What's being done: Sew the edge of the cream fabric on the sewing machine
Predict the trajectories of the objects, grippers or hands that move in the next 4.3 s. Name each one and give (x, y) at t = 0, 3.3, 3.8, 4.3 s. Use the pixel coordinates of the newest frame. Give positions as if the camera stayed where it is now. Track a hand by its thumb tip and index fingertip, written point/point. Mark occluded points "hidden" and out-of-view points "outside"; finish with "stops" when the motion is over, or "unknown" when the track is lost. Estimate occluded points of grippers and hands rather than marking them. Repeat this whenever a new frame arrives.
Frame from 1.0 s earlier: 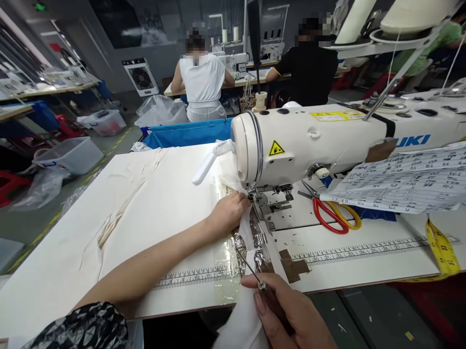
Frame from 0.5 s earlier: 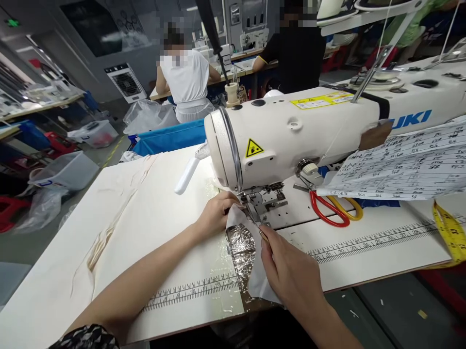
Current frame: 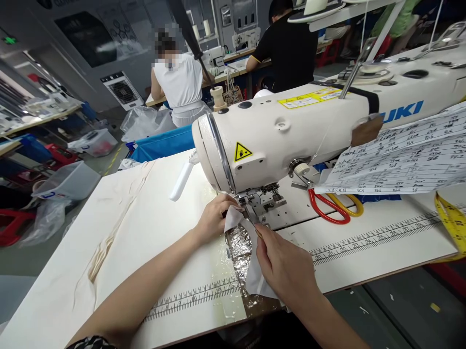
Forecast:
wooden-handled awl: (254, 227) hidden (285, 267) (272, 252)
sheer cream fabric piece: (249, 244) (266, 289) (262, 282) (253, 269)
left hand: (241, 212)/(241, 212) (236, 218)/(247, 215) stops

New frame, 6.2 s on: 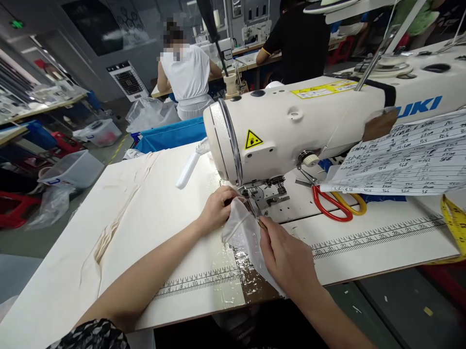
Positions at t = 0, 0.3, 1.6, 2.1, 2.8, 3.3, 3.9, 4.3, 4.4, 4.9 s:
wooden-handled awl: (261, 224) (259, 222) (257, 220) (258, 222) (273, 259) (289, 279) (282, 278) (280, 269) (278, 266) (268, 254)
sheer cream fabric piece: (245, 235) (243, 233) (244, 232) (244, 233) (247, 251) (257, 261) (256, 259) (259, 256) (259, 253) (255, 242)
left hand: (243, 198)/(242, 203) (243, 199)/(243, 203) (242, 201)/(242, 202) (240, 199)/(239, 201) (240, 208)/(248, 209) (244, 223)/(252, 209) (243, 224)/(251, 207) (246, 231)/(250, 209) stops
right hand: (266, 228)/(259, 219) (265, 227)/(259, 218) (265, 227)/(258, 217) (265, 227)/(258, 217) (275, 266)/(268, 244) (288, 294)/(283, 267) (285, 282)/(277, 271) (284, 271)/(274, 266) (282, 270)/(273, 266) (273, 257)/(263, 252)

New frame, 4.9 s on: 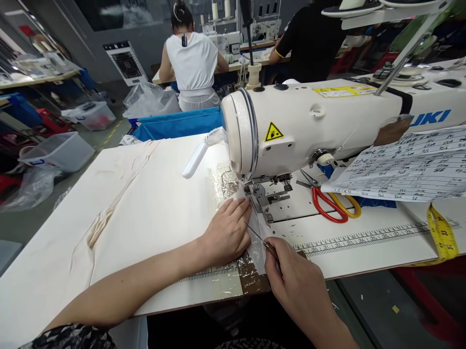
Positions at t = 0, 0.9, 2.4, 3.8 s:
wooden-handled awl: (269, 248) (263, 244) (309, 259) hidden
sheer cream fabric piece: (256, 236) (248, 228) (230, 188) (225, 177)
left hand: (248, 228)/(253, 206) (248, 222)/(252, 206) (252, 228)/(252, 207) (239, 209)/(246, 197)
right hand: (275, 251)/(264, 245) (264, 246)/(257, 245) (305, 259)/(298, 253) (250, 229)/(246, 217)

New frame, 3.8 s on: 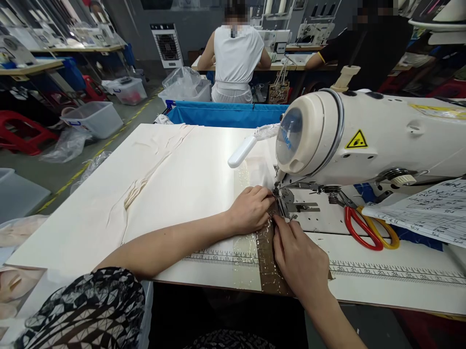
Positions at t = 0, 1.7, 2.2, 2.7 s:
sheer cream fabric piece: hidden hidden (110, 223) (138, 197)
left hand: (267, 210)/(274, 200) (133, 254)/(148, 240) (97, 229)/(102, 229) (151, 218)/(162, 213)

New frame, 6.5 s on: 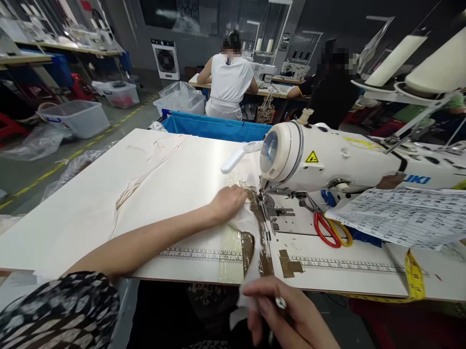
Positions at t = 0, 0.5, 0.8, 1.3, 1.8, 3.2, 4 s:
wooden-handled awl: (281, 304) (270, 237) (280, 238) (295, 240) (308, 241) stops
sheer cream fabric piece: (249, 167) (249, 167) (249, 167) (247, 170) (248, 171) (227, 171) (196, 240)
sheer cream fabric piece: (249, 238) (134, 179) (152, 190) (149, 178) stops
left hand: (238, 200)/(240, 201) (160, 110)/(157, 127) (189, 143)/(182, 149) (246, 183)/(244, 185) (246, 185)/(247, 181) (218, 179)/(213, 179) (235, 343)/(223, 336)
right hand: (253, 292)/(235, 292) (265, 233)/(256, 226) (311, 236)/(306, 222) (312, 230)/(312, 220) (314, 208)/(311, 209) (251, 230)/(249, 234) (215, 254)/(217, 263)

